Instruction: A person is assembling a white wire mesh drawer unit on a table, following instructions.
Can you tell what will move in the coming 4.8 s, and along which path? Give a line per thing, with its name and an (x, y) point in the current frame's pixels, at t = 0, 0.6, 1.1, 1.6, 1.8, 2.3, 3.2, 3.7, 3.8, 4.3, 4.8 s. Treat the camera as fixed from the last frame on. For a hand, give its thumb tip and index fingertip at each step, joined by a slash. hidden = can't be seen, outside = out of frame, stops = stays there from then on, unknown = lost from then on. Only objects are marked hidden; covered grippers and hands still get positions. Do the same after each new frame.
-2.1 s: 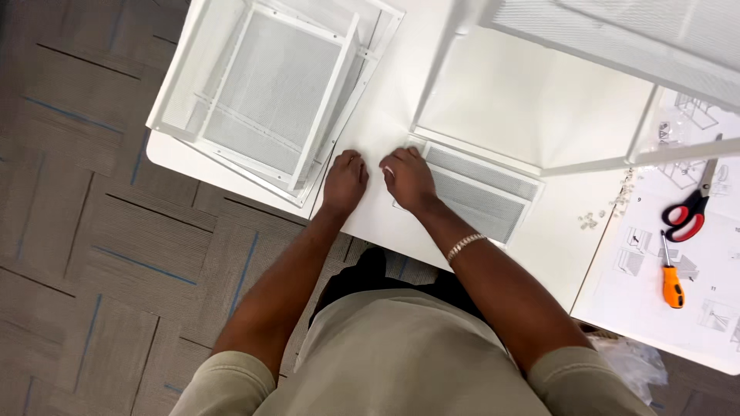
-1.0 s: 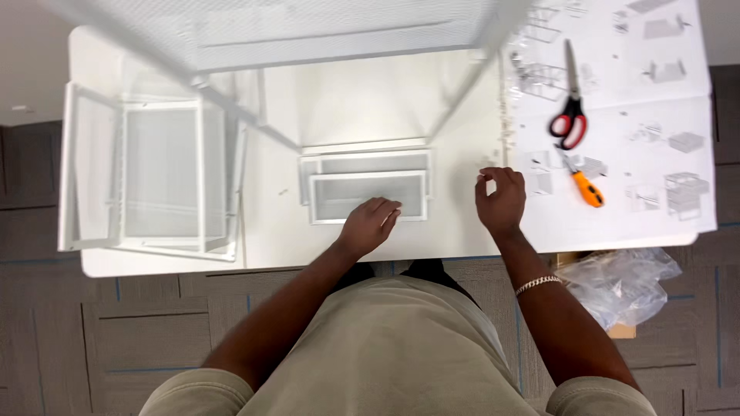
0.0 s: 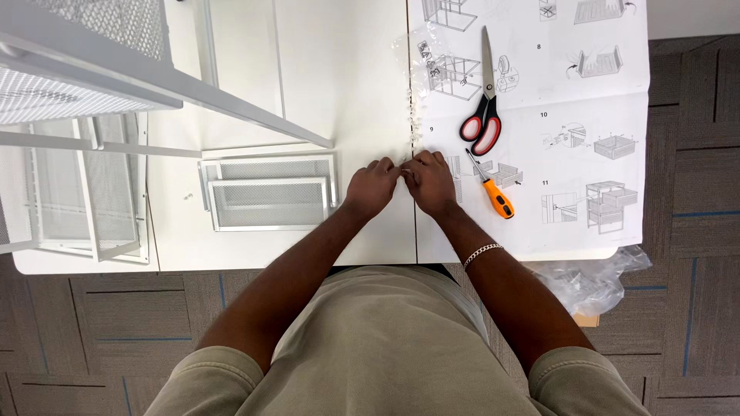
left hand: (392, 179)/(396, 173) (393, 168)/(393, 165) (277, 212)/(275, 205) (168, 198)/(168, 191) (182, 188)/(185, 185) (182, 187)/(183, 187) (214, 203)/(214, 193) (383, 183)/(385, 178) (388, 176)/(391, 170) (389, 174)/(393, 171) (387, 169)/(388, 165)
right hand: (403, 172)/(402, 169) (422, 169)/(421, 166) (327, 202)/(326, 198) (191, 197)/(187, 195) (190, 183)/(186, 181) (198, 184)/(196, 183) (244, 213)/(246, 211) (413, 188)/(415, 174) (413, 184)/(413, 173) (410, 179)/(409, 176) (407, 171)/(404, 168)

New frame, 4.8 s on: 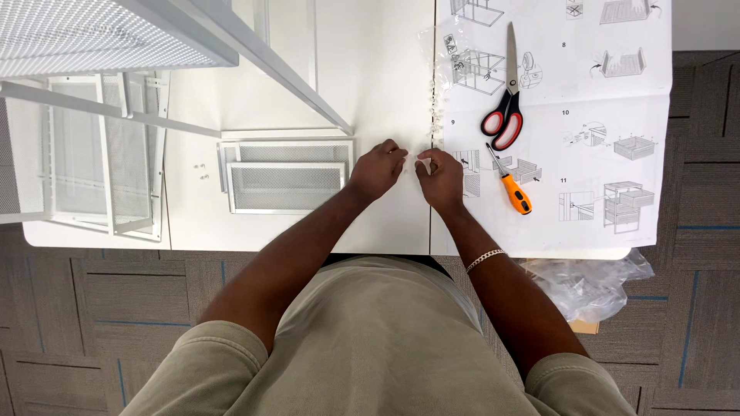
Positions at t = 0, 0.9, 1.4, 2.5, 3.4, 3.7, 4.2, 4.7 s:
left hand: (402, 161)/(403, 157) (399, 170)/(395, 169) (186, 200)/(185, 197) (176, 153)/(181, 147) (189, 143)/(192, 138) (204, 143)/(208, 138) (174, 154)/(174, 136) (130, 239)/(132, 232)
right hand: (422, 165)/(419, 161) (423, 174)/(421, 171) (248, 202)/(242, 200) (198, 160)/(193, 159) (206, 162)/(193, 163) (202, 165)/(199, 161) (192, 154)/(189, 149) (211, 138)/(206, 134)

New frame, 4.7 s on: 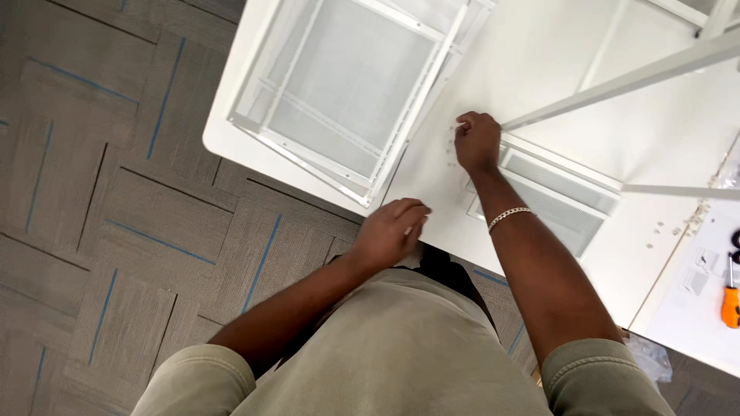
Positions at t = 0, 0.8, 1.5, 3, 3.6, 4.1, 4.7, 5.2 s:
white mesh drawer body with folding sides: (343, 87) (343, 87) (341, 82) (348, 80) (346, 81) (338, 71) (319, 19) outside
small rectangular white mesh panel: (541, 215) (541, 215) (541, 215) (561, 211) (529, 247) (428, 190) (457, 144) (354, 111)
left hand: (422, 220)/(429, 213) (244, 126)/(220, 112) (265, 67)/(255, 34) (273, 65)/(261, 52) (267, 54)/(259, 37) (254, 48)/(257, 36) outside outside
right hand: (461, 128)/(459, 122) (420, 169)/(416, 167) (453, 206)/(497, 182) (545, 194)/(546, 176) (542, 222)/(547, 211) (460, 149)/(445, 145) (513, 82)/(488, 82) (399, 78)/(379, 57)

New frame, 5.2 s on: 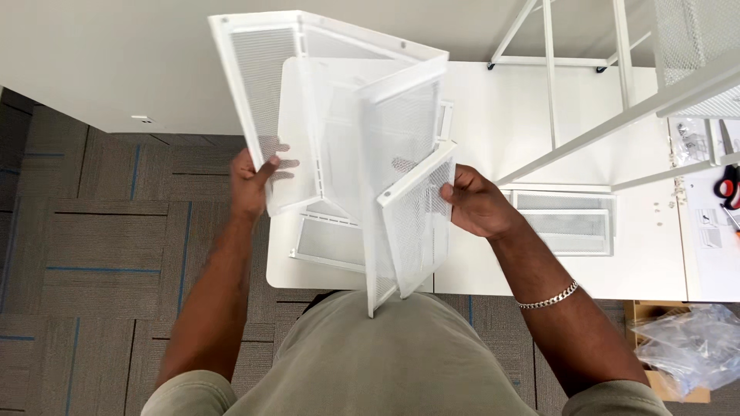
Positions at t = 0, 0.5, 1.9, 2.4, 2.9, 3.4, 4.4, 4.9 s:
white mesh drawer body with folding sides: (345, 144) (356, 140) (347, 164) (347, 164) (351, 180) (363, 199) (359, 172) (353, 169)
small rectangular white mesh panel: (417, 220) (383, 233) (485, 195) (397, 154) (370, 166) (355, 196) (352, 159) (344, 158)
left hand: (279, 158)/(277, 147) (308, 113)/(308, 100) (319, 123)/(313, 93) (296, 76)/(296, 45) (308, 87)/(305, 58) (307, 116)/(319, 97) (312, 81)/(318, 68) (303, 80)/(318, 68)
right hand: (445, 188)/(423, 180) (407, 227)/(399, 210) (510, 149)/(497, 140) (417, 104)/(409, 98) (385, 105)/(387, 105) (380, 142)/(402, 119) (362, 258)/(362, 220) (356, 253)/(354, 218)

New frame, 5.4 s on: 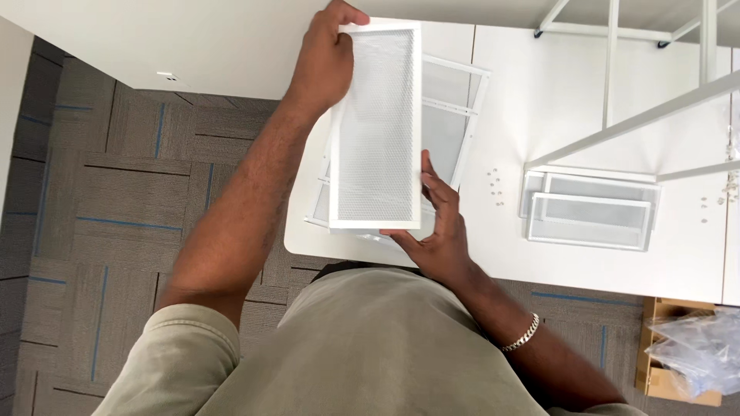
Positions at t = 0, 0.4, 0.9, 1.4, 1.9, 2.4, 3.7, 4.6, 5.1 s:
white mesh drawer body with folding sides: (376, 144) (377, 144) (375, 151) (362, 149) (394, 168) (395, 164) (383, 159) stops
small rectangular white mesh panel: (377, 127) (363, 123) (332, 132) (269, 140) (309, 165) (312, 159) (304, 152) stops
left hand: (335, 41)/(363, 21) (384, 35)/(358, 22) (349, 41)/(327, 28) (260, 55)/(251, 47) (300, 113)/(303, 99) (301, 118)/(306, 104) (310, 119)/(304, 119) (310, 141)/(300, 124) (346, 147)/(342, 133)
right hand: (383, 229)/(421, 179) (419, 237)/(435, 165) (411, 178)/(409, 184) (433, 162)/(440, 165) (469, 161)/(485, 156) (455, 170)/(470, 161) (519, 203)/(518, 198) (516, 207)/(516, 207) (505, 205)/(506, 204)

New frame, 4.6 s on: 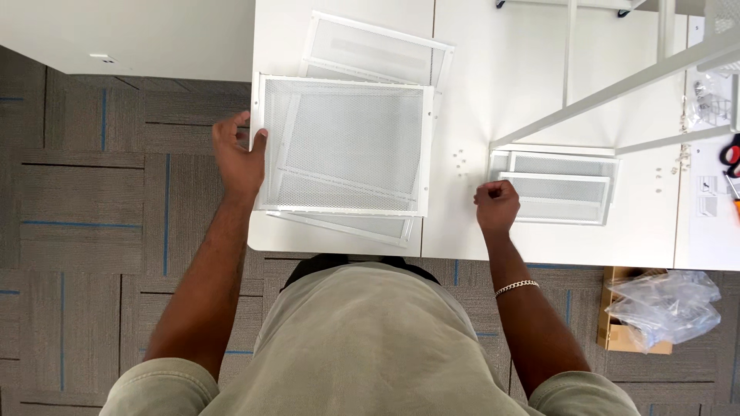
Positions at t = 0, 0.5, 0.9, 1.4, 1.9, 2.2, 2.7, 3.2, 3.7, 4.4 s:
small silver screw: hidden hidden hidden (320, 182) (261, 129) (260, 112) (254, 99) (252, 100) (251, 100) hidden
left hand: (261, 132)/(248, 115) (299, 139)/(292, 124) (378, 204)/(379, 184) (312, 183)/(320, 178) (217, 137)/(215, 136) (231, 126)/(233, 124) (238, 120)/(239, 118) (239, 120)/(239, 117) (240, 116)/(240, 114) (251, 104)/(256, 102)
right hand: (482, 190)/(482, 189) (472, 187)/(472, 186) (443, 190)/(438, 187) (327, 178)/(323, 180) (268, 129)/(265, 123) (265, 112)/(265, 108) (263, 102)/(260, 99) (259, 103)/(257, 97) (261, 96)/(255, 92) (282, 96)/(300, 71)

